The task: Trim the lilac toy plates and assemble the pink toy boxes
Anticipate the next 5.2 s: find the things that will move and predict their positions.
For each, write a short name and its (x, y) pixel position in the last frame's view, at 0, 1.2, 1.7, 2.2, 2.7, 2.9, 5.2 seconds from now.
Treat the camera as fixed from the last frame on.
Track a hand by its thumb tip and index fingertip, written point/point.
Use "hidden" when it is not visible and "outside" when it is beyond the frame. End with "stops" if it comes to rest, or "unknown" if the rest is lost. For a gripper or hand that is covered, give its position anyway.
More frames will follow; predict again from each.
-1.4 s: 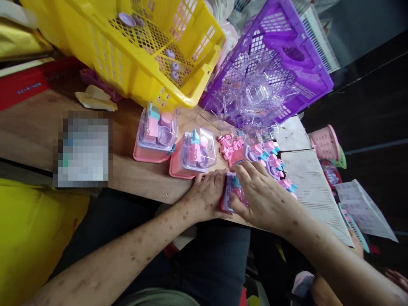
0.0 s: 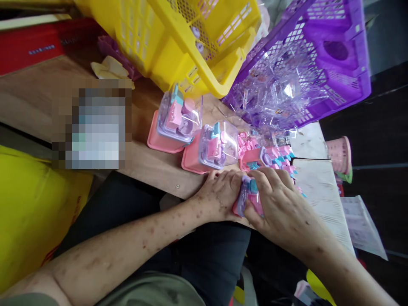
pink toy box with lilac top: (248, 197) (238, 164) (237, 157) stops
pink toy box with lilac top: (255, 159) (255, 159) (244, 173) (239, 196) (238, 196) (236, 197) (245, 196)
clear plastic lid: hidden hidden hidden hidden (313, 80) (329, 114) (326, 216)
left hand: (245, 219)/(248, 178) (239, 222)/(249, 206) (239, 227)/(243, 215) (239, 219)/(245, 171) (226, 199)/(237, 175) (233, 216)/(244, 174) (251, 224)/(256, 182)
right hand: (247, 198)/(247, 175) (266, 164)/(247, 156) (261, 175)/(265, 164) (289, 128)/(296, 113) (293, 94)/(334, 63) (330, 110)/(332, 100) (297, 212)/(309, 184)

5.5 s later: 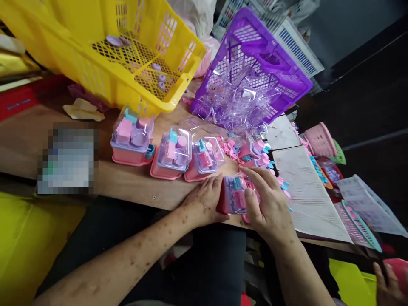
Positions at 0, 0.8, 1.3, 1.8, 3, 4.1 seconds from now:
clear plastic lid: (250, 190) (244, 192) (241, 192) (239, 192) (250, 191) (265, 197)
left hand: (226, 217)/(227, 177) (226, 215)/(225, 177) (226, 216)/(225, 179) (231, 217)/(225, 175) (241, 220)/(227, 174) (242, 227)/(229, 181)
right hand: (244, 187)/(237, 170) (237, 186)/(232, 171) (236, 188)/(232, 171) (235, 189)/(226, 172) (228, 163)/(224, 163) (255, 215)/(249, 173)

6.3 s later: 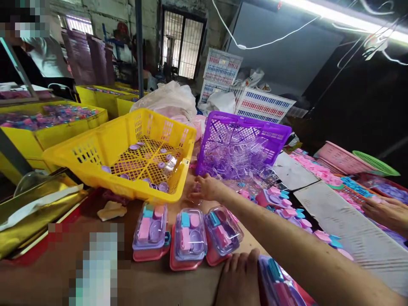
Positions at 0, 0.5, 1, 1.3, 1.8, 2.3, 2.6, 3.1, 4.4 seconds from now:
pink toy box with lilac top: (282, 285) (287, 294) (285, 301) (285, 301) (285, 301) (280, 292) (277, 293) (272, 295) (269, 297)
clear plastic lid: hidden (277, 193) outside outside outside (294, 288) stops
left hand: (267, 286)/(257, 252) outside/(252, 248) (282, 305)/outside (290, 294)/outside outside/(269, 278) outside/(261, 256) outside/(263, 258) outside/(263, 256) outside/(264, 261)

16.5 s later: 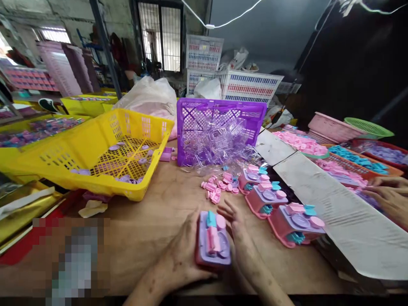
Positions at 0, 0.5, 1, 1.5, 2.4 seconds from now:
pink toy box with lilac top: (213, 240) (194, 239) (176, 239) (163, 239) (164, 237)
clear plastic lid: hidden (225, 167) (214, 183) (155, 237) (154, 235)
right hand: (233, 217)/(229, 198) (217, 174)/(221, 163) (200, 195)/(200, 169) (142, 223)/(148, 209) (147, 228)/(148, 215)

